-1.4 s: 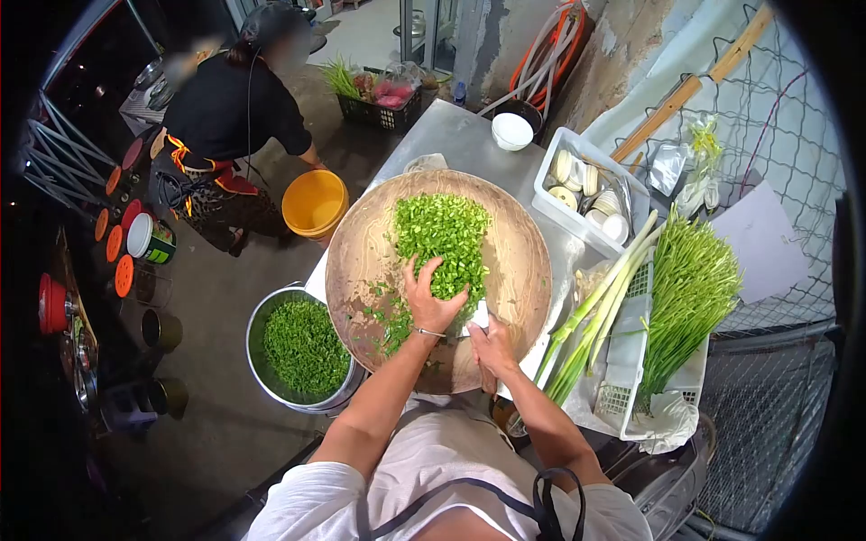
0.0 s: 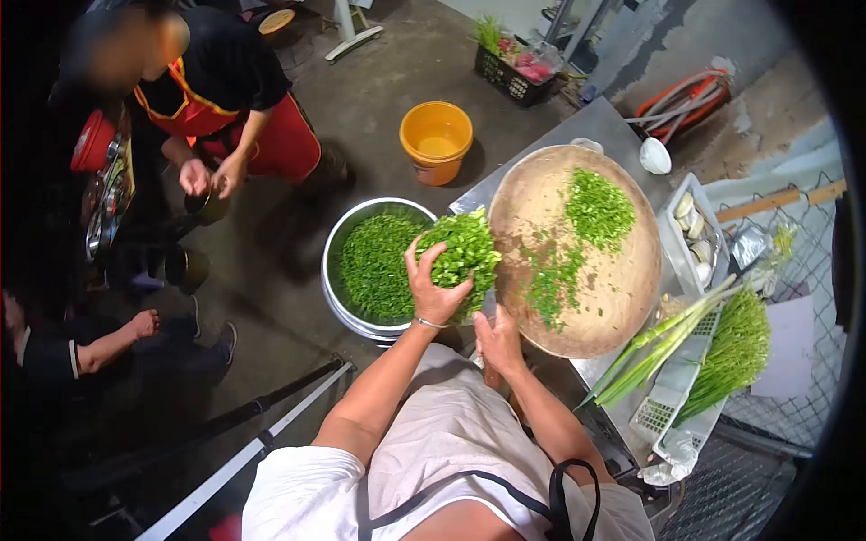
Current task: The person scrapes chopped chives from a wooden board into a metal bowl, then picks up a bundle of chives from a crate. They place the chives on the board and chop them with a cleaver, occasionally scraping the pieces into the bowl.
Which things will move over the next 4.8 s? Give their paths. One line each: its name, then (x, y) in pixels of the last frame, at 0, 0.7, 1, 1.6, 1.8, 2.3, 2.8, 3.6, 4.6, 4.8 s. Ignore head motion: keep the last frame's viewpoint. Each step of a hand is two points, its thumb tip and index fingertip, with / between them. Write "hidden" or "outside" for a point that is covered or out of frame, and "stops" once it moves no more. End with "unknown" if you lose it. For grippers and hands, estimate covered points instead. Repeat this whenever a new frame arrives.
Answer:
steel cleaver with wooden handle: (484, 291) (567, 248) (641, 262) (642, 219) (627, 229) (613, 256) (516, 251) (581, 242) (581, 205) (578, 235)
pile of chopped chives: (460, 253) (390, 252) (390, 252) (390, 252) (390, 252) (390, 252) (390, 252) hidden hidden hidden
pile of chopped chives: (599, 208) (599, 208) (599, 208) (602, 211) (600, 211) (590, 237) (505, 229) (391, 262) stops
left hand: (467, 273)/(443, 245) (486, 231)/(491, 221) (584, 236)/(585, 217) (614, 220)/(609, 174) (626, 235)/(618, 190) (614, 255)/(612, 220) (514, 252)/(496, 216) (533, 258)/(538, 237) (564, 225)/(558, 196) (565, 273)/(563, 242)
right hand: (476, 314)/(478, 316) (563, 295)/(559, 298) (642, 290)/(636, 297) (652, 238)/(652, 246) (633, 248)/(635, 256) (608, 277)/(607, 287) (518, 282)/(524, 290) (591, 277)/(584, 283) (605, 215)/(603, 215) (606, 247)/(607, 243)

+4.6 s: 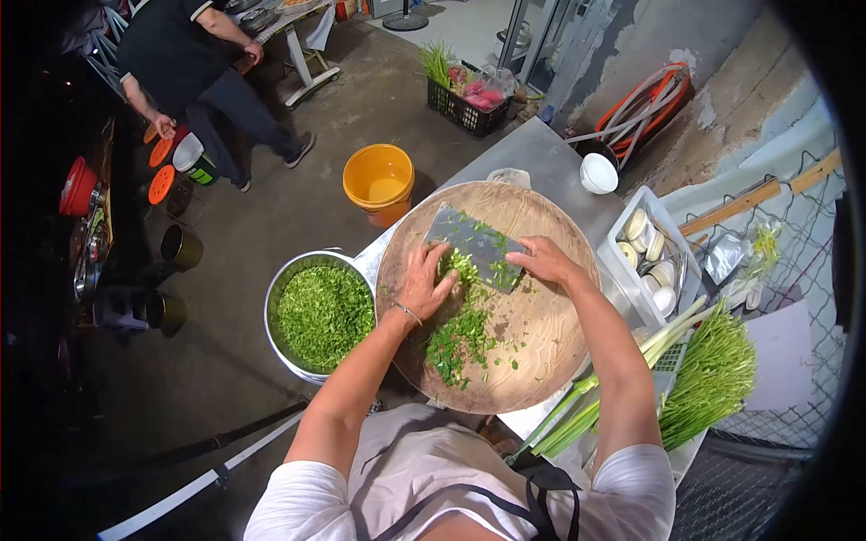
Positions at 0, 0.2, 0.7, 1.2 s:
steel cleaver with wooden handle: (482, 249) (480, 283) (576, 354) (469, 352)
chopped chive scraps: (460, 322) (472, 324) (478, 340) (456, 330)
left hand: (453, 276)/(445, 244) (455, 328)/(451, 296) (463, 347)/(455, 305) (465, 352)/(458, 315)
right hand: (509, 258)/(513, 256) (512, 294)/(519, 288) (583, 379)/(580, 383) (467, 383)/(473, 383)

